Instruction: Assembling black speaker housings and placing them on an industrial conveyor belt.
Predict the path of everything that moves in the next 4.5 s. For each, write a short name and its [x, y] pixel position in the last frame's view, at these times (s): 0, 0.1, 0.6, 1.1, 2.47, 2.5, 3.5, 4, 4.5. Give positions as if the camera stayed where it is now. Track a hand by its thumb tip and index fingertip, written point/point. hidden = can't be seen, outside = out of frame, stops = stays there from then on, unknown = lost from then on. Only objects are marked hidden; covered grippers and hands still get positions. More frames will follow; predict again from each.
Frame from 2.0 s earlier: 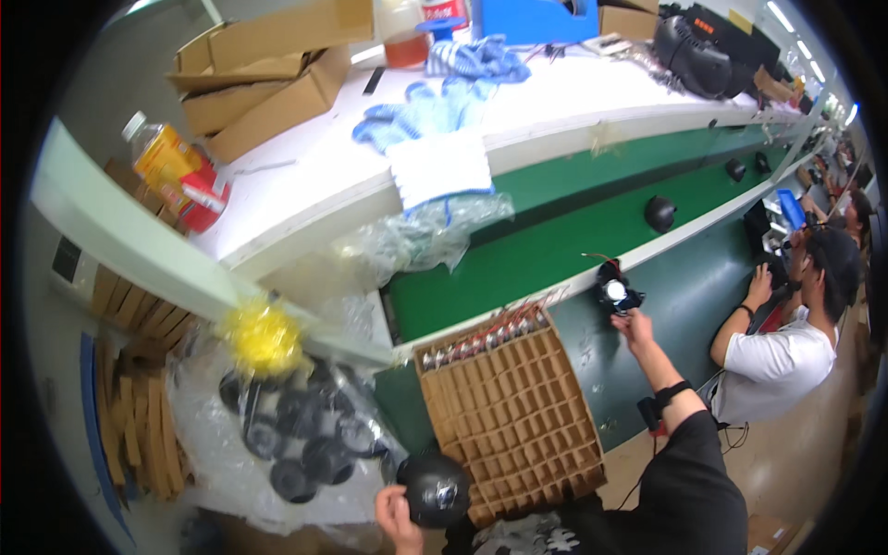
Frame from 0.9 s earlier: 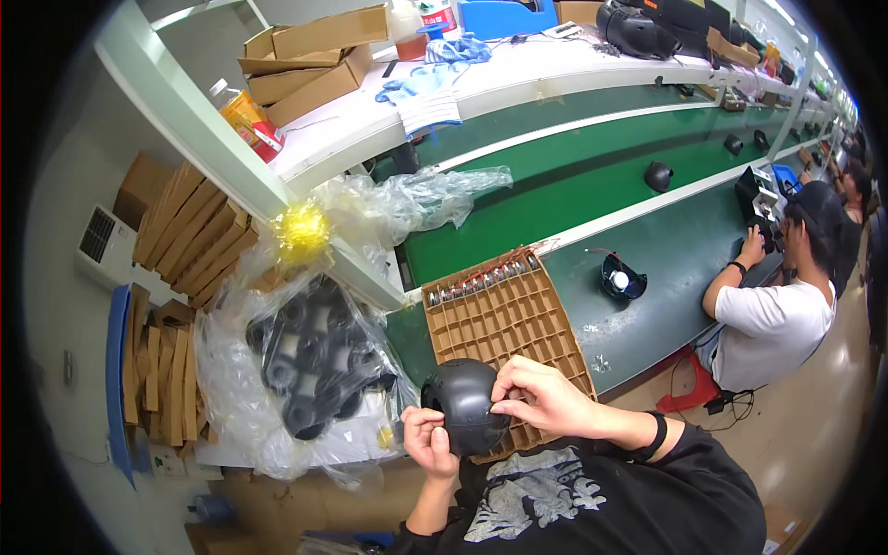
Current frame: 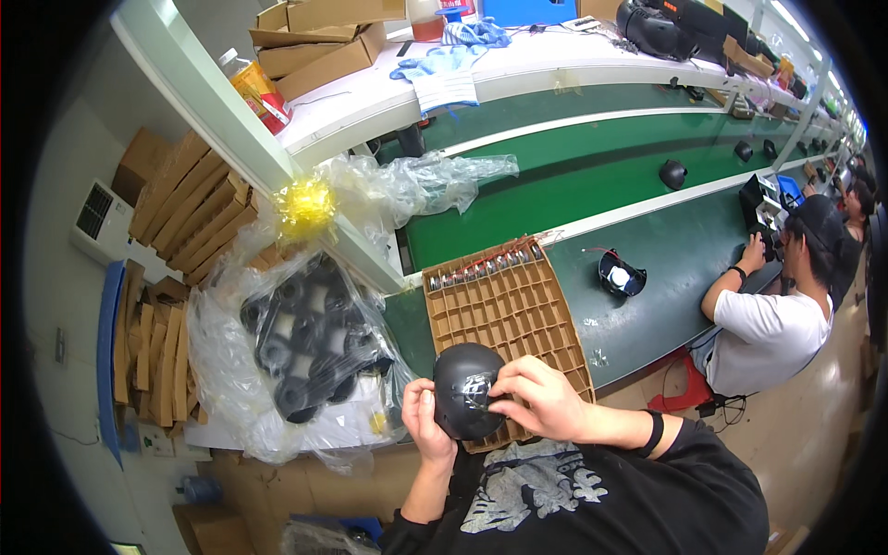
plain black housing half: [459, 391] [457, 388] [449, 381] [442, 384] [442, 370] [442, 370] [451, 362] [413, 352] [376, 371]
black housing half with grille: [483, 393] [481, 390] [477, 384] [469, 388] [470, 376] [470, 376] [470, 363] [428, 350] [386, 368]
strip of clear tape: [475, 391] [473, 385] [475, 378] [459, 382] [462, 370] [462, 370] [466, 354] [443, 342] [333, 209]
left hand: [426, 392]/[432, 386] [423, 391]/[429, 385] [421, 392]/[424, 384] [412, 393]/[416, 386] [412, 379]/[412, 370] [412, 378]/[410, 369] [439, 352]/[429, 342] [417, 355]/[390, 342] [364, 382]/[344, 365]
right hand: [496, 408]/[498, 390] [497, 413]/[499, 393] [495, 395]/[500, 389] [485, 397]/[488, 388] [488, 388]/[491, 380] [487, 387]/[490, 378] [479, 371]/[484, 364] [459, 334]/[470, 318] [337, 208]/[355, 201]

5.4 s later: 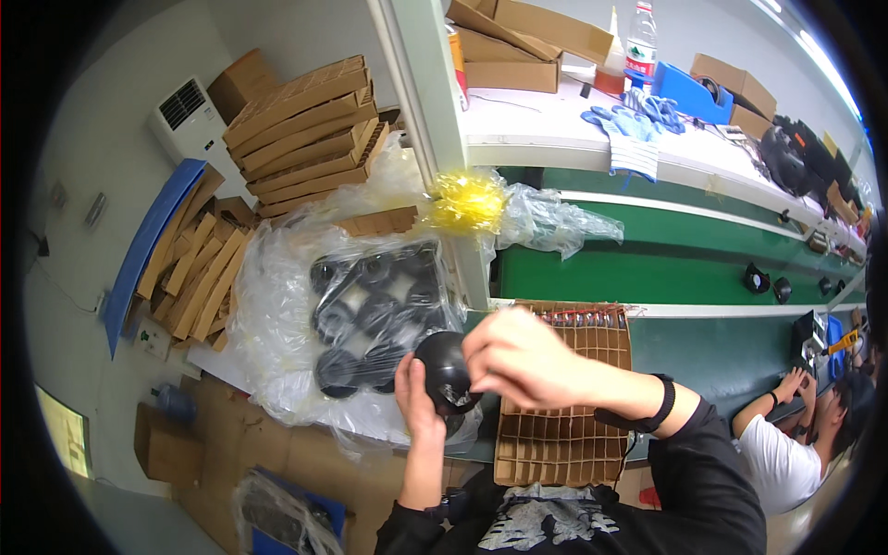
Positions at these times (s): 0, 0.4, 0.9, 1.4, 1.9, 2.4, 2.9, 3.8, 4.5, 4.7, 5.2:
plain black housing half: [443, 369] [413, 369] [412, 381] [463, 435] [520, 439] [505, 429] [398, 394] [531, 350] [689, 319] [680, 302] [679, 276]
black housing half with grille: [461, 380] [439, 381] [438, 385] [473, 398] [582, 382] [586, 385] [589, 397] stops
strip of clear tape: [455, 394] [428, 391] [469, 216] hidden hidden hidden hidden hidden hidden hidden hidden
left hand: [413, 362]/[411, 353] [388, 368]/[390, 357] [399, 385]/[382, 370] [425, 456]/[410, 403] [449, 401]/[481, 402] [457, 389]/[463, 415] [364, 387]/[384, 367] [470, 360]/[491, 345] [493, 395]/[505, 395] [488, 400]/[500, 400] [472, 392]/[485, 391]
right hand: [475, 392]/[483, 377] [455, 427]/[426, 374] [471, 236]/[492, 230] [467, 309]/[471, 212] [594, 375]/[580, 359] [573, 409]/[594, 365] [584, 343]/[588, 342] [530, 405]/[532, 337] [677, 334]/[704, 321] [671, 318]/[698, 306] [628, 322]/[635, 312]

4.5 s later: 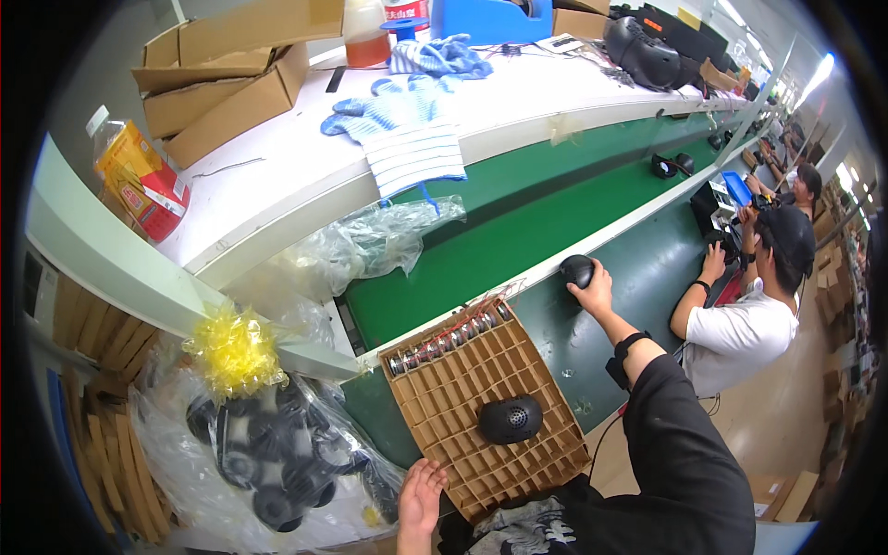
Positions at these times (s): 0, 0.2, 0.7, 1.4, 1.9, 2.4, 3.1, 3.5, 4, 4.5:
plain black housing half: [577, 272] [564, 259] [598, 195] stops
black housing half with grille: [509, 419] [509, 419] [509, 419] [500, 490] [443, 512] [410, 518] [434, 517] [446, 513] [453, 516] [493, 526]
small silver speaker driver: hidden hidden hidden hidden hidden [396, 366] [498, 416] [507, 448] [511, 450] [497, 529]
left hand: [414, 470]/[426, 461] [412, 476]/[424, 467] [394, 476]/[404, 466] [408, 485]/[454, 451] [420, 511]/[450, 478] [393, 520]/[419, 490] [413, 516]/[439, 487] [420, 511]/[445, 485] [412, 506]/[446, 479] [443, 503]/[471, 487]
right hand: [570, 286]/[595, 258] [555, 272]/[579, 244] [510, 307]/[513, 291] [507, 437]/[475, 477] [451, 467]/[467, 485] [403, 369]/[401, 358] [512, 418]/[510, 412] [501, 403]/[500, 395] [516, 452]/[510, 436] [512, 524]/[498, 512]

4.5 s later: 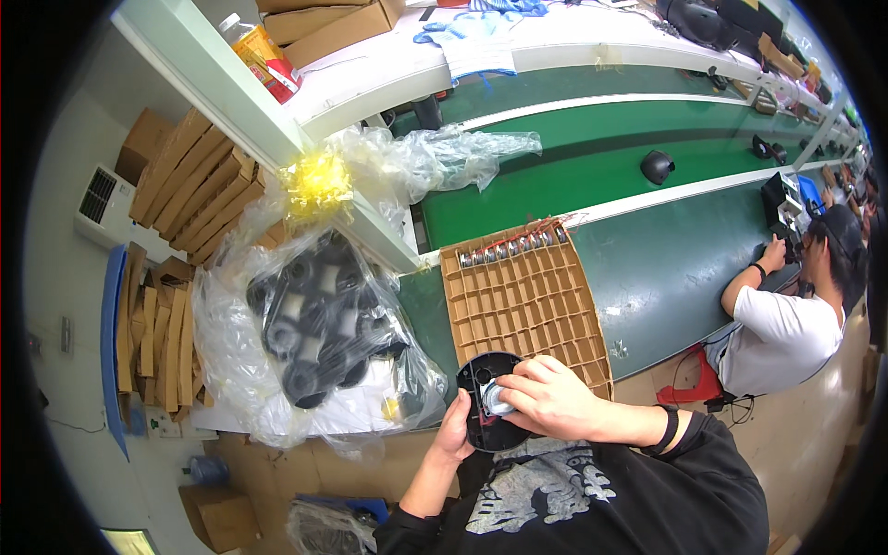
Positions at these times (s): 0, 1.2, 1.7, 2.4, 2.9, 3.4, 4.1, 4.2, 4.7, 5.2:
black housing half with grille: [494, 401] [537, 372] [644, 268] [807, 251] stops
small silver speaker driver: [495, 398] [539, 377] [644, 271] [663, 274] [663, 274] [663, 274] hidden hidden hidden hidden
black housing half with grille: hidden hidden hidden hidden hidden hidden [512, 335] [508, 329] [538, 322] [523, 319]
strip of clear tape: hidden hidden hidden hidden hidden hidden hidden hidden [540, 371] [514, 399]
left hand: [458, 388]/[490, 382] [481, 368]/[501, 365] [390, 371]/[376, 354] [392, 336]/[376, 316] [393, 374]/[369, 370] [434, 369]/[414, 353] [477, 352]/[463, 332] [475, 349]/[461, 326] [517, 342]/[494, 311] [493, 318]/[486, 303]
right hand: [514, 420]/[504, 395] [571, 347]/[570, 344] [648, 288]/[646, 295] [619, 339]/[612, 336] [594, 361]/[594, 352] [492, 423]/[487, 375] [517, 373]/[521, 360] [509, 368]/[523, 360] [545, 366]/[560, 368] [516, 428]/[529, 421]

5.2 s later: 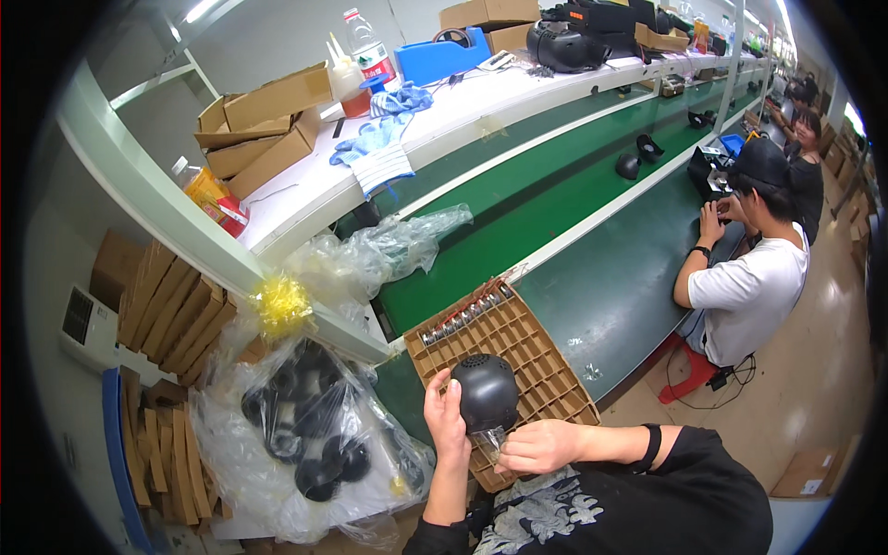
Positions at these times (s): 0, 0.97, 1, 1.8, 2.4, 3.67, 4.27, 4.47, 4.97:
plain black housing half: [481, 402] hidden hidden [512, 430] [527, 458] [455, 401] [328, 462] hidden hidden
black housing half with grille: [483, 375] hidden hidden hidden [537, 416] [505, 392] [514, 395] stops
strip of clear tape: [490, 443] [263, 291] [263, 294] hidden hidden hidden hidden hidden hidden
left hand: [455, 381]/[448, 370] [404, 391]/[408, 387] [405, 388]/[409, 384] [473, 372]/[481, 368] [461, 414]/[486, 415] [388, 401]/[406, 417] [346, 430]/[356, 439] [395, 368]/[400, 376] [425, 340]/[436, 345]
right hand: [500, 467]/[509, 457] [274, 294]/[280, 286] [273, 293]/[279, 286] [403, 417]/[382, 390] [547, 446]/[519, 387] [499, 406]/[504, 367] [390, 328]/[394, 336] [289, 329]/[292, 308] [274, 310]/[265, 257]

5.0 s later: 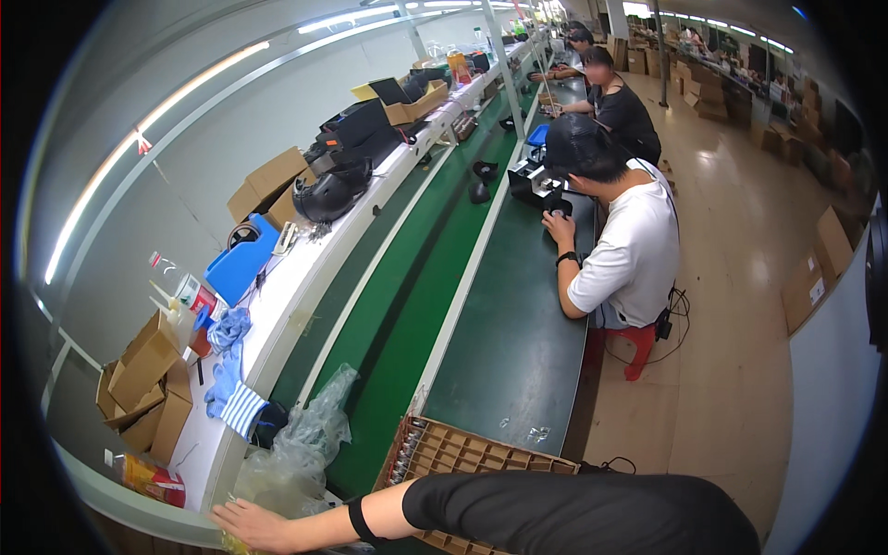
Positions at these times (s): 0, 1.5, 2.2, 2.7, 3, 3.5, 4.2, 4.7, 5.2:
plain black housing half: hidden [401, 355] [401, 335] stops
black housing half with grille: [483, 500] [483, 500] [477, 501] [512, 551] outside outside outside outside [468, 545]
small silver speaker driver: hidden [386, 495] [386, 495] [386, 495] [386, 495] [384, 491] [483, 496] [486, 496] [487, 506]
left hand: [381, 504]/[392, 503] outside [450, 552]/[454, 541] [483, 548]/[488, 525] outside outside outside/[456, 543] outside/[453, 552] outside/[460, 532]
right hand: [250, 546]/[214, 511] [401, 342]/[431, 329] [497, 508]/[471, 482] [473, 535]/[486, 539] [411, 497]/[410, 493] [392, 494]/[390, 490] [493, 501]/[494, 499] [495, 467]/[485, 459] [499, 514]/[476, 502]

